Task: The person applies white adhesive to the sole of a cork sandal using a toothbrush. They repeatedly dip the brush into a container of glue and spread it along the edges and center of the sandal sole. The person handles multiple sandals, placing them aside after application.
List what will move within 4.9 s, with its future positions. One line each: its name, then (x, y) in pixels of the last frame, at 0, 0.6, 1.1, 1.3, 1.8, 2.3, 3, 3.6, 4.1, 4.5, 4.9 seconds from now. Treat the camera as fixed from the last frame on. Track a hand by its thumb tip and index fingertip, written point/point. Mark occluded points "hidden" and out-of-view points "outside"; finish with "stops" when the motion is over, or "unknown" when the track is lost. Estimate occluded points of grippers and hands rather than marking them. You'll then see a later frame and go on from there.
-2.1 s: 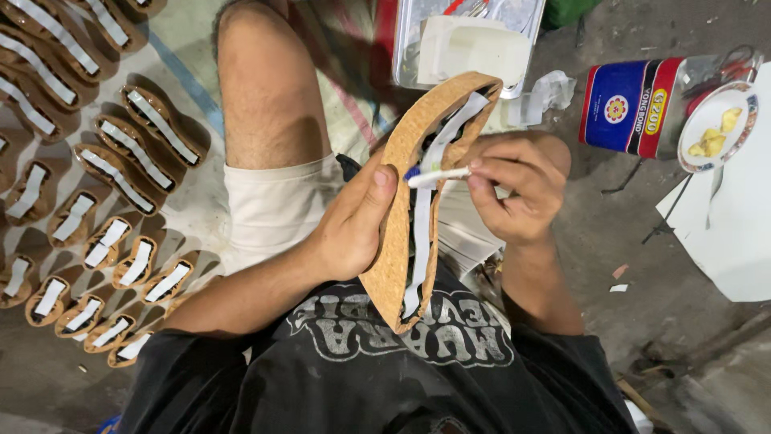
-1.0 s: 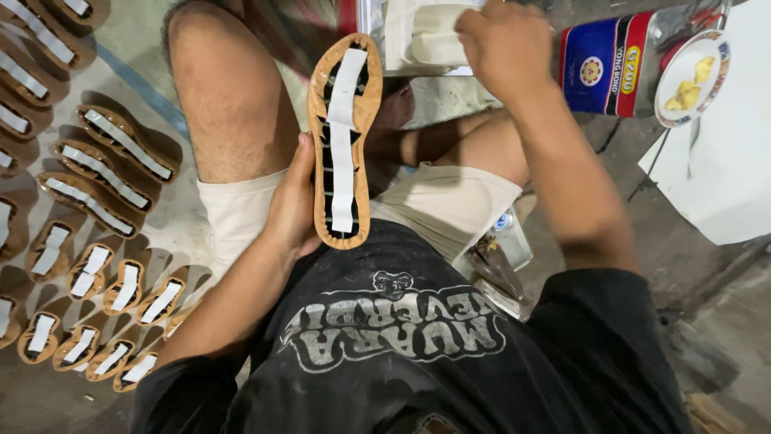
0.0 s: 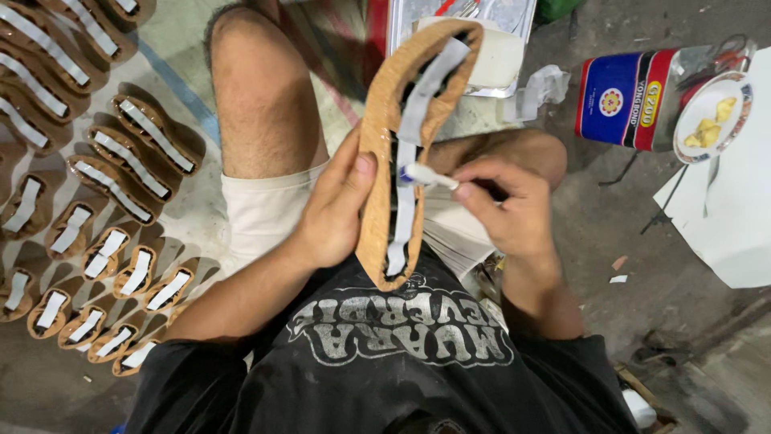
white and blue toothbrush: (452, 184) (465, 169) (450, 175) (449, 191) (450, 164) (505, 105) (498, 71) (464, 178) (443, 201) (447, 199) (448, 195)
cork wedge sandal sole with white strip: (407, 151) (413, 154) (409, 152) (404, 149) (401, 154) (353, 119) (380, 116) (392, 100) (397, 108) (401, 111) (409, 115)
left hand: (366, 158)/(381, 115) (378, 177)/(391, 123) (377, 177)/(384, 117) (371, 173)/(375, 117) (359, 166)/(375, 118) (317, 126)/(348, 119) (336, 129)/(360, 107) (349, 120)/(360, 80) (357, 130)/(364, 86) (357, 130)/(373, 89) (362, 133)/(382, 97)
right hand: (464, 181)/(466, 169) (469, 171)/(478, 162) (455, 174)/(465, 163) (450, 191)/(459, 179) (466, 160)/(468, 157) (490, 110)/(493, 104) (515, 70)/(516, 68) (476, 181)/(477, 168) (450, 190)/(458, 181) stops

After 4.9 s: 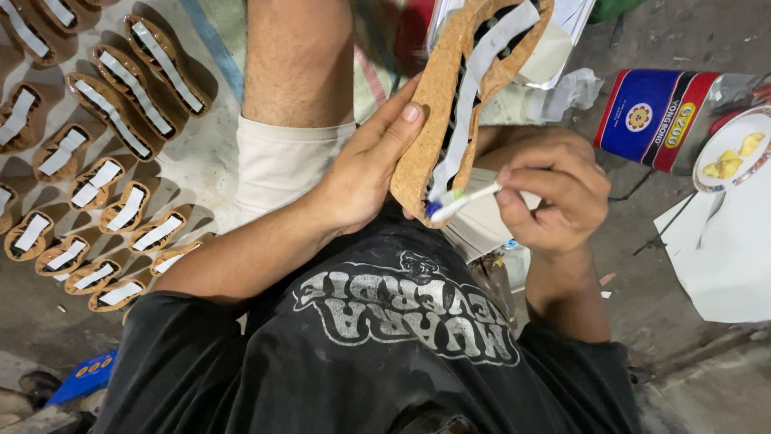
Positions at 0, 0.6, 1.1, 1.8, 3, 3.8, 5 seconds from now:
white and blue toothbrush: (488, 190) (642, 185) (577, 221) (546, 242) (504, 194) (554, 76) (480, 168)
cork wedge sandal sole with white strip: (460, 102) (405, 85) (422, 94) (421, 89) (439, 120) (377, 54) (460, 114)
left hand: (411, 111)/(432, 79) (393, 103)/(374, 38) (404, 116)/(380, 44) (403, 111)/(385, 36) (383, 109)/(420, 93) (377, 138)/(349, 28) (409, 148)/(424, 90)
right hand: (494, 183)/(504, 174) (618, 182)/(633, 166) (526, 186)/(536, 160) (484, 216)/(471, 206) (515, 161)/(514, 131) (572, 83)/(567, 71) (489, 171)/(496, 166)

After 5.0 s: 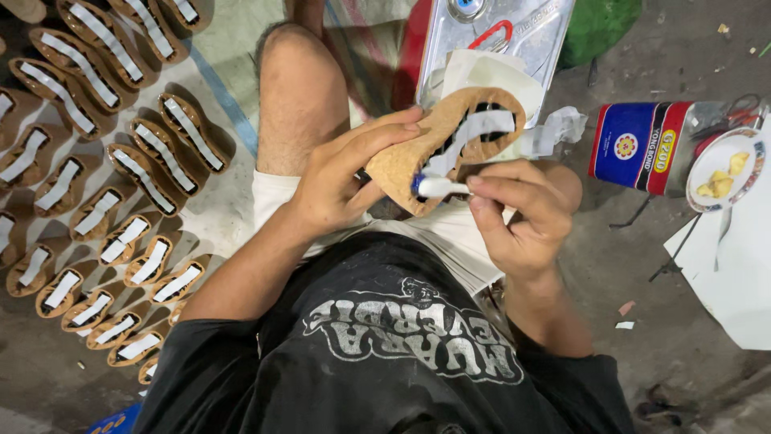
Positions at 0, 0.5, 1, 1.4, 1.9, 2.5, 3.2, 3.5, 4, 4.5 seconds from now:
white and blue toothbrush: (465, 189) (474, 187) (507, 141) (502, 100) (514, 109) (548, 82) (536, 125) (538, 168) (510, 143) (484, 168)
cork wedge sandal sole with white strip: (443, 145) (438, 162) (404, 152) (405, 170) (409, 180) (384, 145) (387, 146) (414, 168) (441, 186) (435, 166)
left hand: (402, 177)/(410, 127) (404, 196)/(416, 132) (372, 130)/(381, 59) (374, 113)/(384, 46) (386, 119)/(396, 56) (356, 106)/(380, 100) (364, 138)/(375, 106) (386, 158)/(389, 109) (415, 182)/(415, 115) (408, 174)/(394, 98)
right hand: (474, 192)/(479, 186) (489, 187)/(493, 178) (515, 150)/(521, 132) (512, 112)/(518, 97) (525, 117)/(529, 104) (553, 100)/(551, 87) (544, 136)/(545, 127) (543, 175)/(541, 160) (514, 154)/(524, 142) (486, 174)/(496, 166)

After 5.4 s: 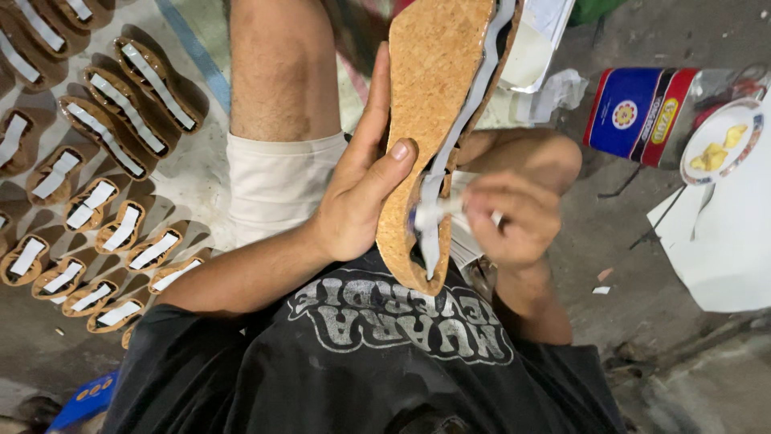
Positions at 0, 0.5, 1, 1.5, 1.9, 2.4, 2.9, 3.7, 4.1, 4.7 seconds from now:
white and blue toothbrush: (458, 206) (532, 88) (544, 88) (474, 177) (453, 178) (448, 200) (462, 199) (485, 220) (490, 149) (639, 142)
cork wedge sandal sole with white strip: (440, 133) (411, 97) (414, 92) (454, 98) (458, 100) (448, 104) (449, 112) (441, 116) (441, 107) outside
left hand: (410, 145)/(381, 61) (365, 99)/(390, 88) (359, 99)/(394, 75) (392, 106)/(414, 63) (396, 114)/(422, 63) (390, 113)/(417, 62) (391, 110)/(419, 68) (377, 99)/(416, 65) (374, 93)/(411, 49) (120, 4)/outside
right hand: (473, 187)/(474, 183) (540, 107)/(537, 96) (558, 102)/(556, 94) (483, 183)/(485, 167) (466, 176)/(471, 168) (460, 190)/(464, 184) (469, 189)/(471, 183) (491, 215)/(492, 200) (501, 160)/(506, 162) (625, 169)/(636, 155)

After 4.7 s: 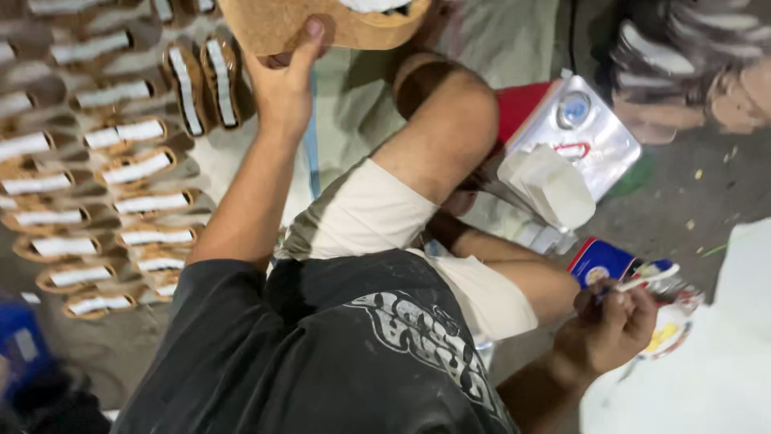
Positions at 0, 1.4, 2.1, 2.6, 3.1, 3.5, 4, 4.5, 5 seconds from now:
white and blue toothbrush: (632, 283) (566, 268) (639, 269) (575, 287) (634, 332) (721, 398) (645, 300) (561, 186) (571, 207)
cork wedge sandal sole with white strip: (325, 18) (305, 36) hidden hidden hidden (301, 55) (301, 55) hidden hidden
cork wedge sandal sole with white strip: hidden hidden hidden (532, 287) (583, 315) (650, 352) (557, 234) (448, 181) (450, 188)
left hand: (314, 33)/(291, 9) (313, 65)/(288, 60) (271, 116)/(274, 116) (381, 100)/(360, 73) (455, 97)/(455, 76) (543, 216)/(554, 176) (567, 188)/(606, 193) (435, 142)/(462, 166) (440, 152)/(462, 181)
right hand: (618, 300)/(627, 292) (557, 282)/(563, 271) (629, 266)/(611, 283) (551, 271)/(555, 286) (518, 290)/(523, 295) (625, 287)/(626, 284) (668, 301)/(652, 283) (568, 198)/(570, 189) (576, 226)/(579, 216)

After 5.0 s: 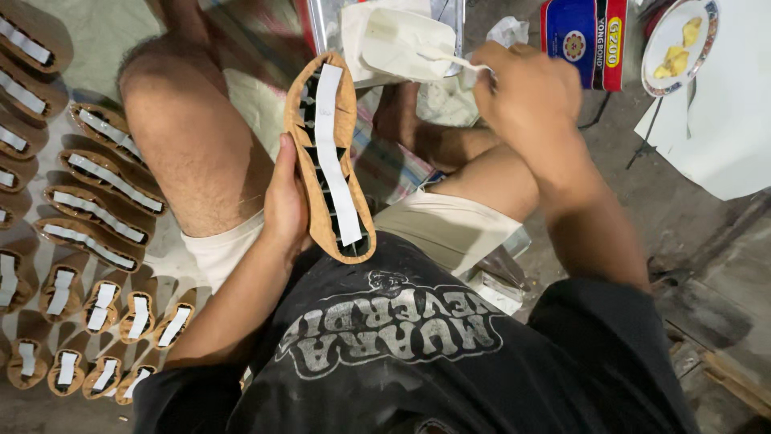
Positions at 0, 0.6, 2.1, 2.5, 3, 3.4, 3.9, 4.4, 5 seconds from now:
white and blue toothbrush: (464, 63) (418, 134) (473, 48) (429, 49) (490, 103) (413, 159) (423, 171) (419, 224) (413, 219)
cork wedge sandal sole with white strip: (329, 157) (381, 186) (324, 150) (321, 150) (333, 129) (369, 152) (371, 154) (362, 139) (344, 144)
left hand: (283, 138)/(337, 137) (330, 154)/(374, 133) (276, 138)/(336, 136) (281, 147)/(324, 140) (283, 134)/(318, 105) (331, 167)/(344, 111) (331, 176)/(346, 116) (323, 162)/(330, 102) (304, 154)/(324, 109)
right hand: (482, 79)/(480, 65) (436, 152)/(438, 138) (466, 58)/(466, 45) (446, 44)/(441, 37) (504, 115)/(502, 99) (426, 164)/(429, 149) (432, 165)/(440, 153) (428, 209)/(433, 202) (426, 213)/(425, 204)

